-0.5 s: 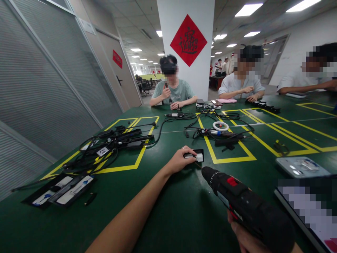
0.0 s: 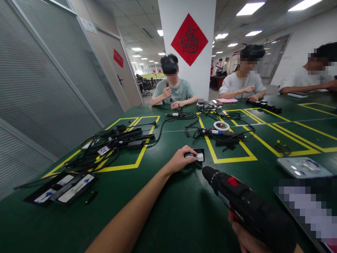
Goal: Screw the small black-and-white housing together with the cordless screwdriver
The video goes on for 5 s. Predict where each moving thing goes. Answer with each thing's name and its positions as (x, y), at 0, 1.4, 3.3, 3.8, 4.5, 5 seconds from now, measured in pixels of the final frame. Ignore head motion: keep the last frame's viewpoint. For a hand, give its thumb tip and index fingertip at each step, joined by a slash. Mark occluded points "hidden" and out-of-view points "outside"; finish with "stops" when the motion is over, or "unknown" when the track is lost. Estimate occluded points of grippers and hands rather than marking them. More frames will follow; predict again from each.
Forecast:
black cordless screwdriver: (246, 204) (247, 204) hidden (249, 203) (240, 209) (200, 220)
left hand: (196, 159)/(198, 155) (197, 160)/(198, 156) (197, 161)/(198, 156) (195, 161)/(197, 155) (195, 161)/(197, 154) (196, 168)/(196, 152)
right hand: (233, 210)/(229, 212) (236, 199)/(225, 179) unknown

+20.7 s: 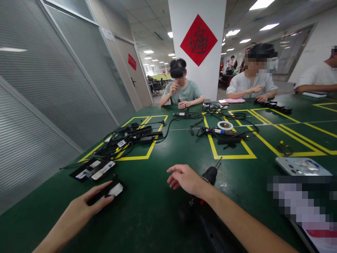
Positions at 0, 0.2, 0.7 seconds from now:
small black-and-white housing: hidden (145, 175) (189, 159)
right hand: (170, 172)/(167, 172) (174, 167)/(170, 167) (192, 159)/(192, 160)

